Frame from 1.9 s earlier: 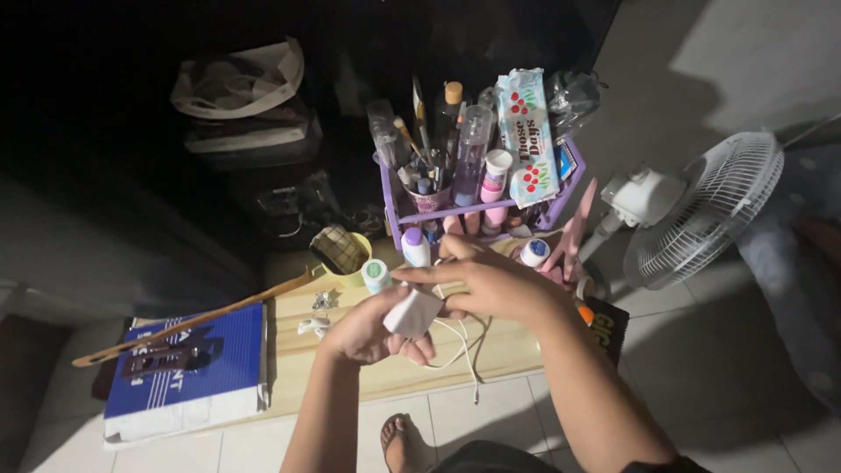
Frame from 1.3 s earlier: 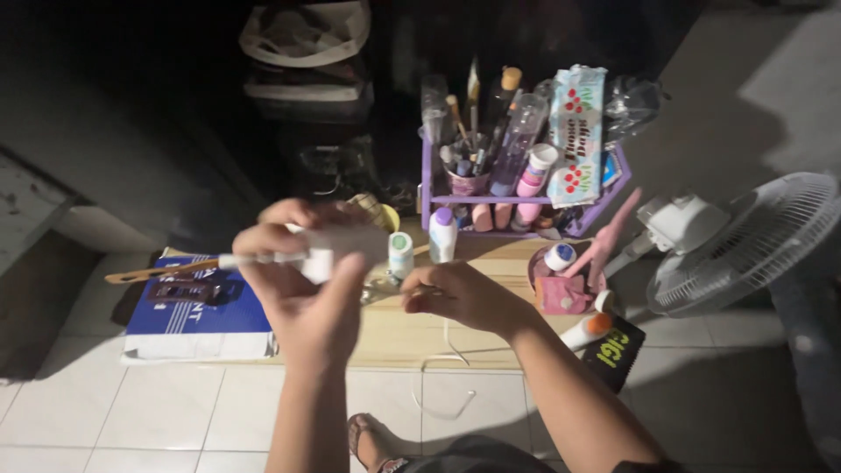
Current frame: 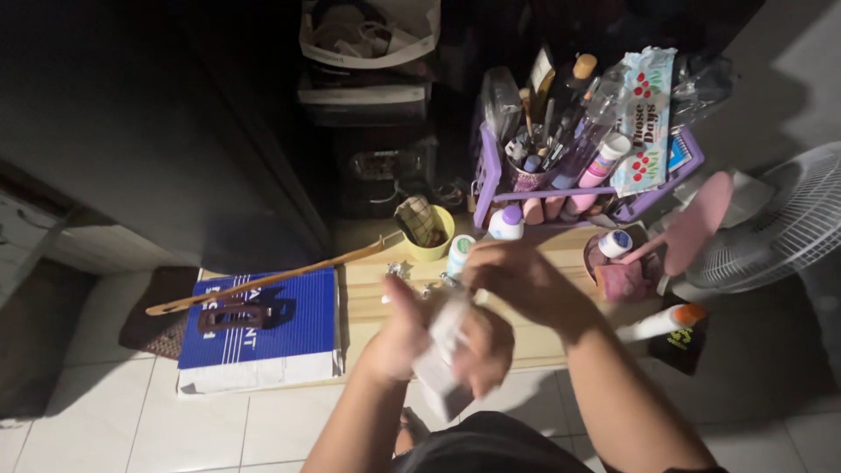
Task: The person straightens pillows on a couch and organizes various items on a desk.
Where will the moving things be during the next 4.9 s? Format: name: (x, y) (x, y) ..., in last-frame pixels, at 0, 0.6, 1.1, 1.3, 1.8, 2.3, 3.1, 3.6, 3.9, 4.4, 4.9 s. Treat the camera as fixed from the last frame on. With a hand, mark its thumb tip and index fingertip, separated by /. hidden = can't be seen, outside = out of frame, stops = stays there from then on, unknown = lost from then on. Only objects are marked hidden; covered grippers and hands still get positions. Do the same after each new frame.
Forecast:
white charger with cable: (444, 361) (440, 330) (365, 243) (374, 236) (398, 297) (424, 226) (376, 94) (353, 32) (359, 39) (357, 34) (342, 38)
left hand: (395, 282)/(458, 363) (448, 280)/(467, 319) (412, 250)/(396, 223) (420, 257)/(416, 247) (414, 353)/(430, 326) (446, 258)/(443, 228) (387, 4)/outside outside (355, 11)/outside (329, 30)/(353, 22) (367, 114)/(383, 80)
right hand: (468, 287)/(472, 287) (459, 285)/(462, 266) (411, 309)/(412, 294) (419, 300)/(432, 283) (374, 289)/(376, 251) (414, 208)/(426, 195) (467, 30)/outside (465, 72)/(441, 85) (465, 87)/(442, 97) (467, 112)/(449, 120) (429, 183)/(425, 170)

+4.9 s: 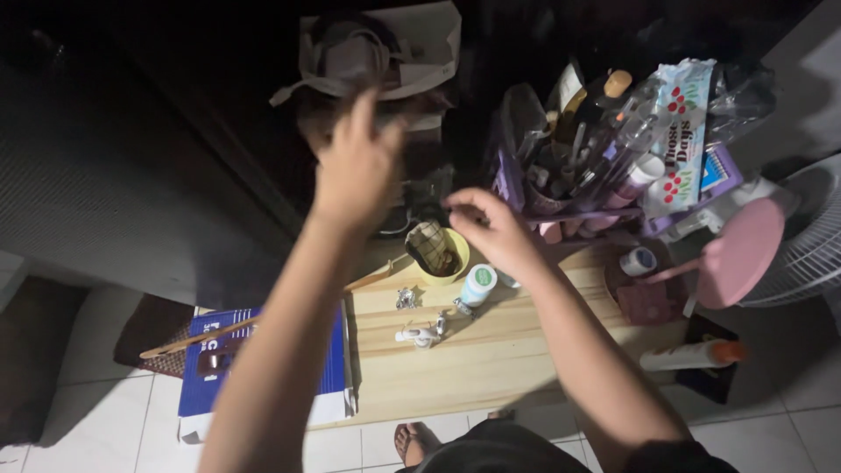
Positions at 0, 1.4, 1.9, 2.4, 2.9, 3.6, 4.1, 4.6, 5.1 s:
white bottle with green cap: (478, 285) (509, 284) (622, 337) (602, 333) (545, 316) (547, 303) (554, 298) (598, 288) (576, 264)
white bottle with orange cap: (692, 356) (692, 356) (693, 355) (647, 336) (549, 266) (546, 256) (536, 257) stops
white bottle with purple cap: (507, 277) (522, 259) (513, 259) stops
left hand: (383, 150)/(401, 112) (510, 304)/(511, 270) (618, 355)/(631, 317) (601, 352)/(604, 313) (546, 332)/(544, 293) (550, 321)/(547, 282) (554, 316)/(553, 274) (585, 307)/(600, 273) (583, 258)/(578, 245)
right hand: (450, 219)/(446, 204) (524, 272)/(541, 237) (715, 351)/(724, 317) (654, 335)/(662, 321) (558, 257)/(561, 242) (560, 242)/(548, 238) (536, 251)/(535, 236) (601, 234)/(598, 221) (603, 299)/(600, 277)

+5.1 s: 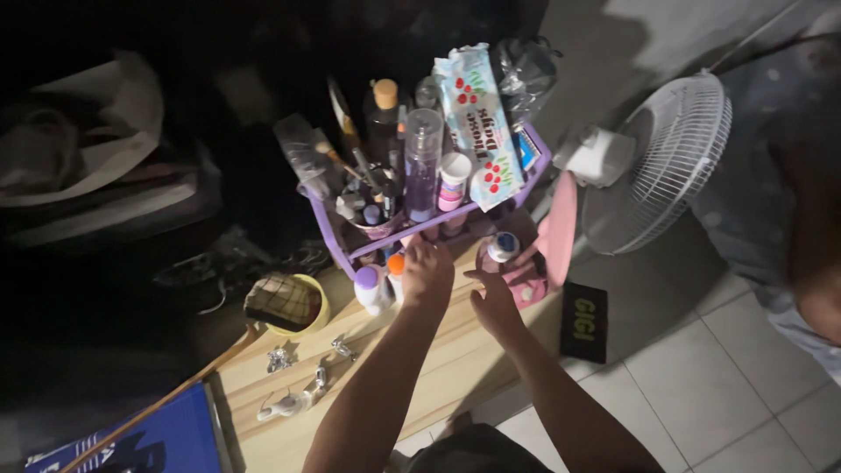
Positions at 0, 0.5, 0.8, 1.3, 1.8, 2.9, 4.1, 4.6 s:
white bottle with green cap: (426, 276) (416, 256) stops
black GIGI pouch: (585, 322) (585, 322) (576, 314) (567, 309) (565, 306) (413, 322) (274, 300) (279, 300)
left hand: (443, 260)/(435, 248) (457, 262)/(449, 237) (500, 318)/(501, 310) (543, 303)/(555, 275) (539, 289)/(546, 268) (412, 328)/(412, 319) (252, 324)/(265, 307) (255, 342)/(260, 322)
right hand: (476, 293)/(467, 273) (517, 304)/(516, 305) (572, 310)/(590, 294) (545, 309)/(581, 282) (545, 306)/(586, 271) (413, 339)/(406, 277) (269, 277)/(278, 265) (307, 306)/(300, 288)

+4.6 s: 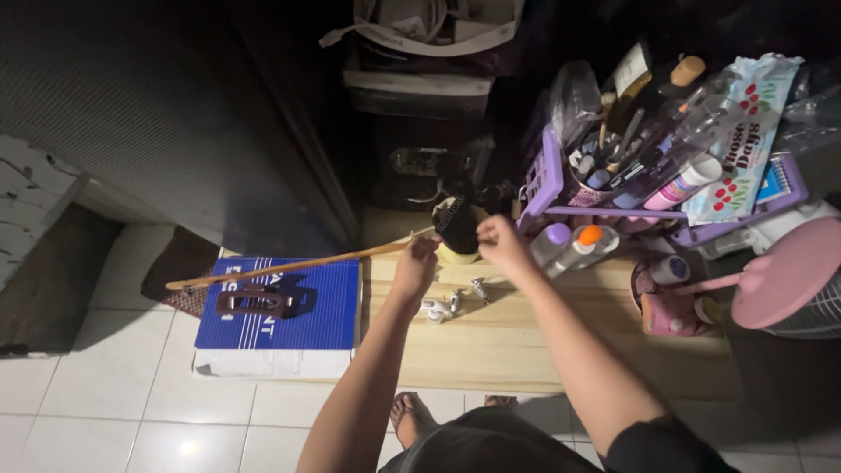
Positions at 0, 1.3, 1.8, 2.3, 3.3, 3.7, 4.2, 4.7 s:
white hair clip: (439, 309) (439, 309) (455, 318) hidden hidden hidden (645, 269) (645, 269)
small silver hair clip: (478, 289) (504, 317) (521, 330) (622, 340) (660, 277) (669, 279) hidden hidden
left hand: (432, 256)/(439, 241) (413, 273)/(416, 270) (451, 315)/(453, 299) (621, 308)/(626, 294) (669, 262)/(672, 253) (673, 254)/(670, 244) (610, 324)/(603, 316) (410, 420)/(390, 412)
right hand: (479, 247)/(480, 229) (497, 320)/(497, 312) (518, 339)/(510, 328) (610, 344)/(605, 333) (637, 292)/(641, 272) (631, 293)/(653, 269) (557, 312)/(564, 316) (449, 393)/(437, 380)

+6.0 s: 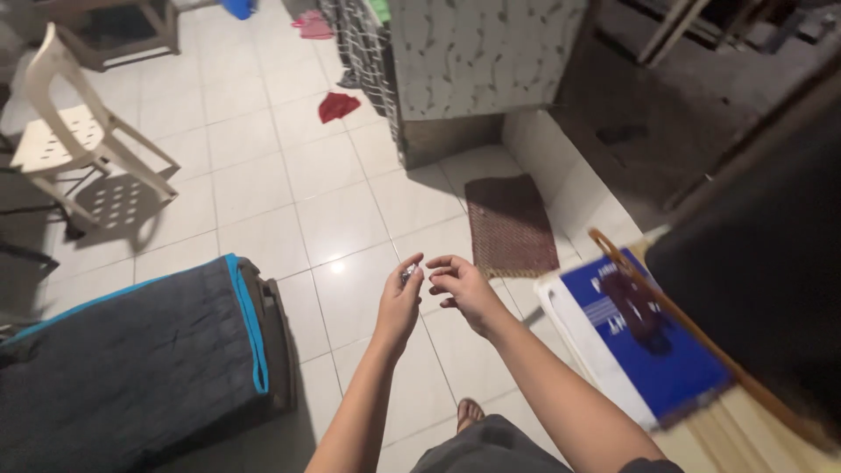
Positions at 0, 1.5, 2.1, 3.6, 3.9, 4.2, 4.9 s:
crumpled silver foil wrapper: (409, 273) (474, 91) (575, 59) (669, 35) (658, 32) (635, 29) (671, 23)
left hand: (419, 273)/(421, 259) (477, 92)/(483, 90) (580, 59)/(587, 62) (676, 35)/(678, 38) (664, 32)/(667, 36) (643, 28)/(643, 31) (678, 23)/(681, 24)
right hand: (434, 277)/(428, 268) (489, 98)/(488, 94) (590, 68)/(588, 66) (690, 32)/(689, 38) (680, 22)/(680, 28) (666, 12)/(667, 21) (703, 9)/(710, 16)

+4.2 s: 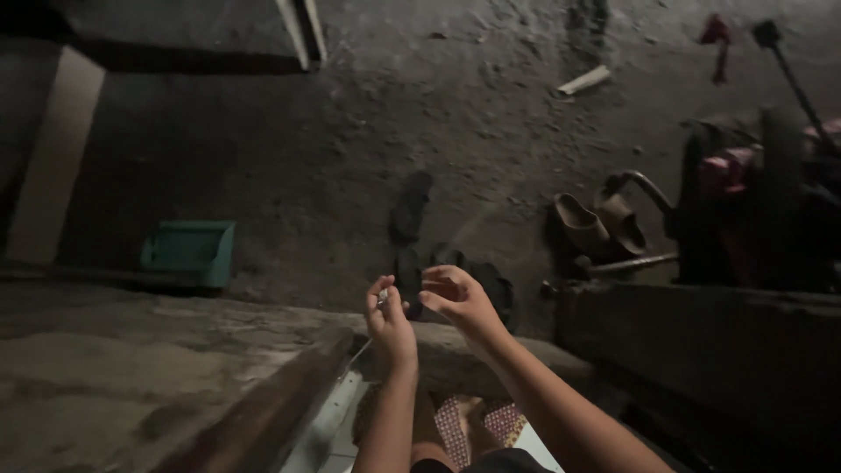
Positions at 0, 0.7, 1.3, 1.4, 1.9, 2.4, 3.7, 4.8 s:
crumpled silver foil wrapper: (384, 298) (437, 272) (475, 264) (470, 281) outside outside outside outside
left hand: (392, 289)/(392, 279) (445, 264)/(447, 255) (489, 258)/(494, 243) (484, 280)/(488, 264) outside outside outside outside
right hand: (424, 295)/(425, 273) (484, 262)/(490, 234) (547, 267)/(557, 234) (541, 277)/(548, 241) outside outside outside outside

